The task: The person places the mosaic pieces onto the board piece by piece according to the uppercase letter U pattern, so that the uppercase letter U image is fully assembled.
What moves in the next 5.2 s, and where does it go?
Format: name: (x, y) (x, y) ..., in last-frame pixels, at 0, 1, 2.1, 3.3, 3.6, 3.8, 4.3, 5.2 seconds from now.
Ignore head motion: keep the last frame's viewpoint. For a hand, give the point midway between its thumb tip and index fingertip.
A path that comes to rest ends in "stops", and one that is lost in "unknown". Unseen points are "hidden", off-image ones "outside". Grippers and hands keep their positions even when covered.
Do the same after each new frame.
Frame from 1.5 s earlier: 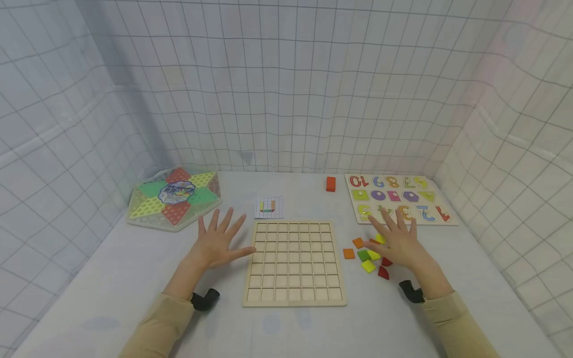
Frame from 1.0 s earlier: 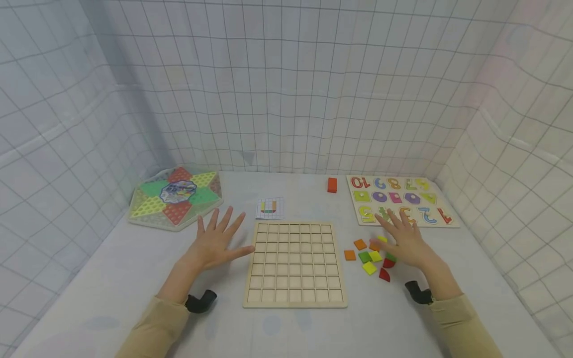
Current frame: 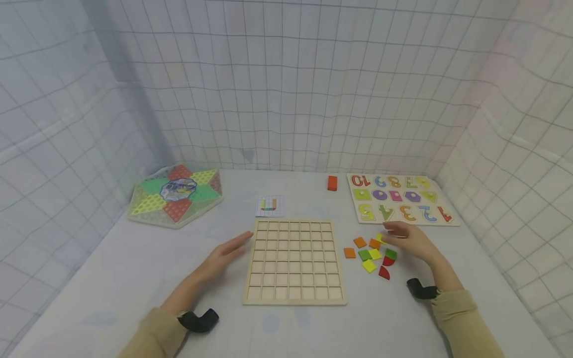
yellow square mosaic tile: (381, 239) (381, 239) (382, 238) (379, 229) (368, 221) (356, 214) (300, 210) (270, 229)
left hand: (240, 240) (247, 260) stops
right hand: (373, 231) (373, 238) (373, 238) (370, 229) (360, 221) (347, 214) (294, 210) (262, 228)

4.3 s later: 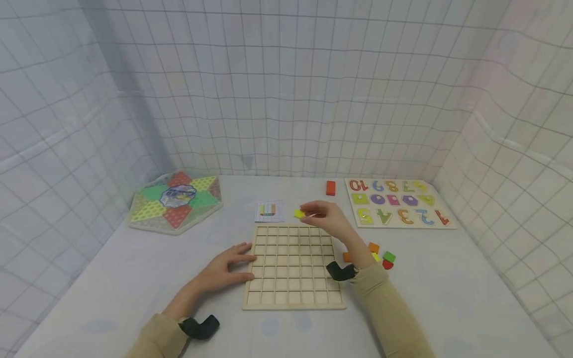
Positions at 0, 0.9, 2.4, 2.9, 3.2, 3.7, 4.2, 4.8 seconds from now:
yellow square mosaic tile: (299, 214) (269, 234) (272, 239) stops
right hand: (293, 214) (262, 232) (263, 238) (263, 236) (275, 228) (323, 211) (354, 227) (360, 238)

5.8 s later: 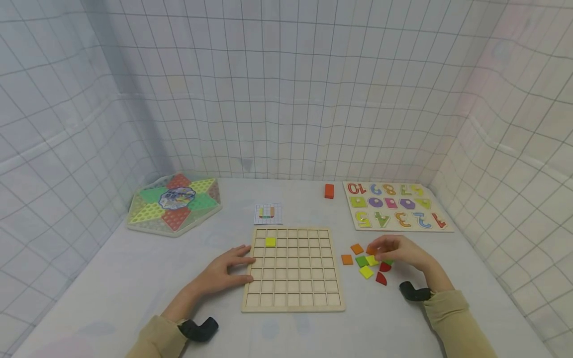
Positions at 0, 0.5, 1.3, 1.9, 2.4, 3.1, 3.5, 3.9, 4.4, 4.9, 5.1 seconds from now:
yellow square mosaic tile: (372, 260) (371, 259) (371, 260) (371, 260) (371, 259) (370, 253) (351, 237) (312, 224) (274, 238) (268, 247) (269, 249)
right hand: (363, 252) (363, 256) (363, 259) (363, 259) (362, 259) (360, 254) (341, 238) (303, 224) (265, 236) (258, 246) (259, 248)

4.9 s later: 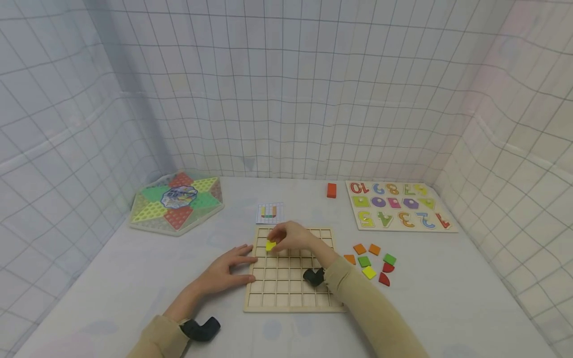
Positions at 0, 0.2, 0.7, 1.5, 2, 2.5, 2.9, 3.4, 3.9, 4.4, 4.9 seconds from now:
right hand: (260, 246) (261, 248) (261, 250) (274, 238) (317, 226) (350, 232) (357, 247) (359, 256) (361, 263) (361, 267) (360, 269)

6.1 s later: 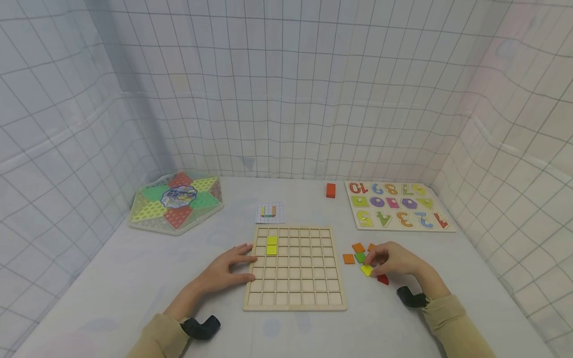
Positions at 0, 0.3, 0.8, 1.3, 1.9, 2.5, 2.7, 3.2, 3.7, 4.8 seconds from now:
yellow square mosaic tile: (366, 270) (366, 267) (360, 253) (323, 231) (278, 242) (270, 259) stops
right hand: (359, 269) (359, 268) (351, 254) (315, 233) (270, 243) (260, 259) (260, 260) (260, 262) (261, 261) (341, 235)

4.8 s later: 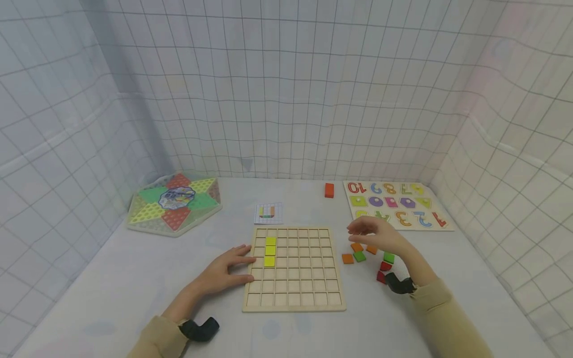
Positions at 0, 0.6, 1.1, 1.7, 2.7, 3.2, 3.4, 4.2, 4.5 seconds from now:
red quarter-circle mosaic tile: (386, 266) (386, 266) (386, 266) (384, 266) (384, 267) (383, 266) (382, 263) (338, 247) (310, 245)
right hand: (340, 235) (365, 256) (374, 264) (375, 266) (375, 266) (374, 264) (373, 262) (328, 248) (301, 247)

